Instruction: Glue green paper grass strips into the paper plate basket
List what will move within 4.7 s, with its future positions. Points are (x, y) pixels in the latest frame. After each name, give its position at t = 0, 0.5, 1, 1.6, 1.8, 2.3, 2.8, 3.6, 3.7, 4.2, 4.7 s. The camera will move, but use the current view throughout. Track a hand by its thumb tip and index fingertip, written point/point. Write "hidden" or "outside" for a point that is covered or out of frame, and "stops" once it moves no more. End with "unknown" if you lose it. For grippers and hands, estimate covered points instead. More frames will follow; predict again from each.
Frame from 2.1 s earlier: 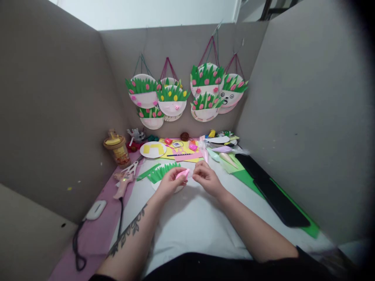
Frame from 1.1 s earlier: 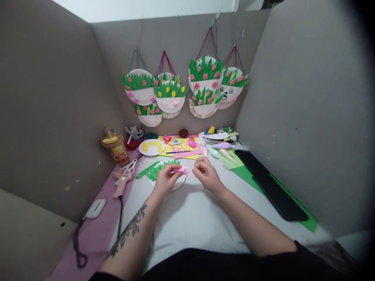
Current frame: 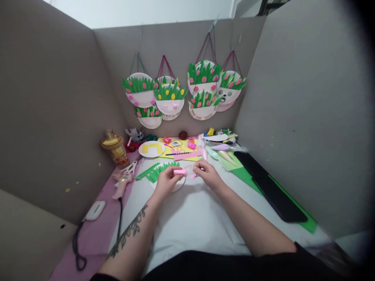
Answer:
pink clay in a clear plastic bag: (181, 172) (182, 172) (181, 174) (181, 172) (181, 171) (181, 175) (187, 179) (212, 162) (210, 161) (205, 161) (205, 161)
small pink clay piece: (193, 176) (193, 176) (193, 176) (193, 176) (193, 176) (193, 176) (193, 176) (193, 176) (193, 175) (194, 169) (183, 168)
thin magenta sculpting tool: hidden hidden (211, 173) (211, 173) (211, 173) (211, 173) (211, 173) (211, 173) (211, 173) (206, 168) (197, 163)
left hand: (182, 175)/(182, 170) (182, 175)/(182, 171) (183, 176)/(183, 172) (182, 173)/(180, 169) (181, 170)/(179, 170) (183, 175)/(181, 170) (183, 175)/(184, 178) (187, 178)/(189, 177) (191, 178)/(193, 174) (196, 174)/(196, 167) (187, 172)/(186, 165)
right hand: (193, 168)/(197, 172) (191, 168)/(194, 172) (189, 173)/(191, 176) (194, 167)/(195, 172) (191, 171)/(191, 171) (190, 172)/(192, 174) (190, 176)/(190, 180) (217, 155)/(218, 156) (213, 159)/(214, 158) (201, 172)/(199, 174) (199, 168)/(196, 170)

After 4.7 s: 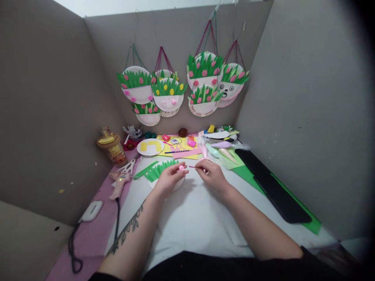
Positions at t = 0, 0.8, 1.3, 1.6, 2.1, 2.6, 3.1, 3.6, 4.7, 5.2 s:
small pink clay piece: (182, 168) (180, 167) (179, 170) (178, 174) (177, 173) (154, 166) (173, 173) hidden (180, 173) (181, 167)
thin magenta sculpting tool: (196, 167) (192, 167) (187, 175) (191, 178) (190, 179) (198, 170) (193, 171) (199, 168) stops
left hand: (186, 172)/(186, 164) (181, 166)/(181, 162) (187, 172)/(184, 166) (190, 175)/(188, 174) (185, 173)/(184, 174) (165, 161)/(165, 164) (175, 164)/(172, 169) (180, 167)/(177, 166) (180, 167)/(179, 170) (182, 168)/(182, 166)
right hand: (199, 168)/(195, 170) (197, 169)/(190, 168) (193, 172)/(188, 172) (192, 175)/(191, 177) (194, 175)/(192, 178) (200, 170)/(197, 172) (199, 171)/(191, 171) (201, 167)/(195, 168) (200, 168)/(194, 169) (199, 170)/(190, 167)

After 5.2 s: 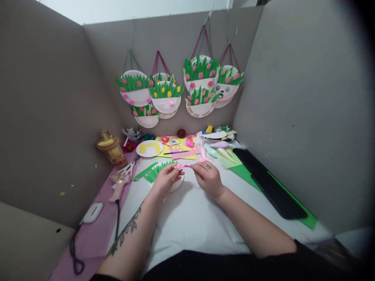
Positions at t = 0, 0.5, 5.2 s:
thin magenta sculpting tool: (190, 166) (191, 165) (202, 182)
left hand: (181, 168)/(181, 166) (182, 168)/(183, 168) (159, 163)/(167, 151)
right hand: (197, 170)/(188, 167) (197, 169)/(187, 164) (152, 201)/(142, 169)

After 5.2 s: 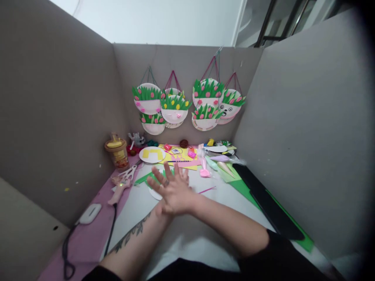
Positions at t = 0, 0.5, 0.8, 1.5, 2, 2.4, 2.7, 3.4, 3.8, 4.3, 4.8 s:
small pink clay piece: hidden hidden hidden hidden (179, 182) (187, 182) (189, 182) (188, 181) (188, 179) (192, 185) (191, 184)
left hand: (166, 170)/(173, 159) (165, 167)/(174, 157) (169, 164)/(177, 156) (163, 169)/(179, 160) (167, 173)/(185, 169) (182, 174)/(190, 174) (189, 182)/(193, 185) (188, 181)/(189, 182) (188, 180)/(188, 175) stops
right hand: (156, 206)/(151, 173) (154, 205)/(150, 172) (156, 205)/(149, 175) (155, 197)/(155, 167) (180, 179)/(178, 170) (189, 183)/(186, 178) (190, 185)/(187, 178) (230, 174)/(201, 158) (222, 171)/(199, 160) (191, 187)/(190, 185) (191, 186)/(189, 184)

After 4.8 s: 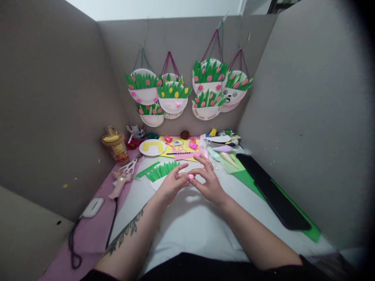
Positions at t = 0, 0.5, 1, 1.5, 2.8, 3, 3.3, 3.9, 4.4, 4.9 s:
right hand: (191, 178)/(188, 176) (190, 180)/(189, 178) (187, 185)/(186, 173) (188, 186)/(188, 177) (190, 182)/(187, 178) stops

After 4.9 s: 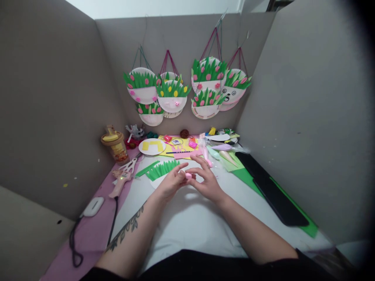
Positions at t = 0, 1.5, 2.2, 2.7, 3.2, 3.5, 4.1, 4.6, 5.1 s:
left hand: (186, 171)/(188, 164) (189, 174)/(188, 162) (186, 172)/(187, 162) (187, 174)/(187, 162) (188, 175)/(188, 162) (185, 174)/(188, 163) (185, 170)/(185, 162) (186, 172)/(186, 162) (177, 163)/(187, 162)

